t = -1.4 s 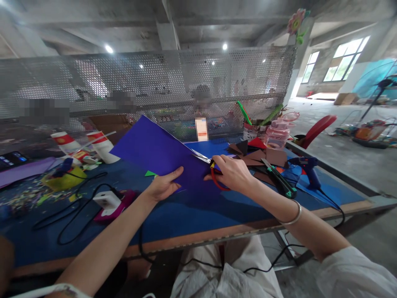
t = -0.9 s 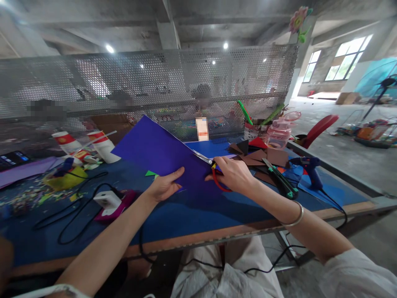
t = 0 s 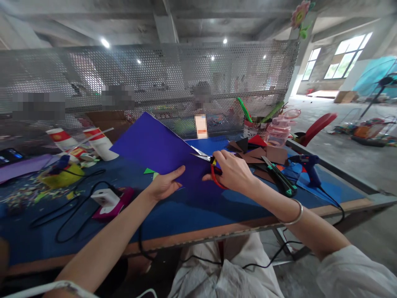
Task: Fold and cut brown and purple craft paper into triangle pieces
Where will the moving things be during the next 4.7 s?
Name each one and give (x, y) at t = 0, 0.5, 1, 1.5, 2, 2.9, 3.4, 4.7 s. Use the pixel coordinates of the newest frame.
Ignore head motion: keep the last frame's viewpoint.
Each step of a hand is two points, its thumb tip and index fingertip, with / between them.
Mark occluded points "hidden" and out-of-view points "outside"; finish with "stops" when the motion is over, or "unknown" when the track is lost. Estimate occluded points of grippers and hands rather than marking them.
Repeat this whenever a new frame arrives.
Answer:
purple craft paper sheet: (169, 154) (169, 154) (168, 154) (169, 154) (169, 153) (170, 154) (176, 162) (175, 164)
right hand: (202, 173)/(215, 162) (197, 170)/(212, 160) (201, 167)/(211, 160) (201, 169)/(212, 160) (200, 168)/(212, 161) (198, 171)/(212, 163) (199, 172)/(216, 170) (198, 171)/(209, 156)

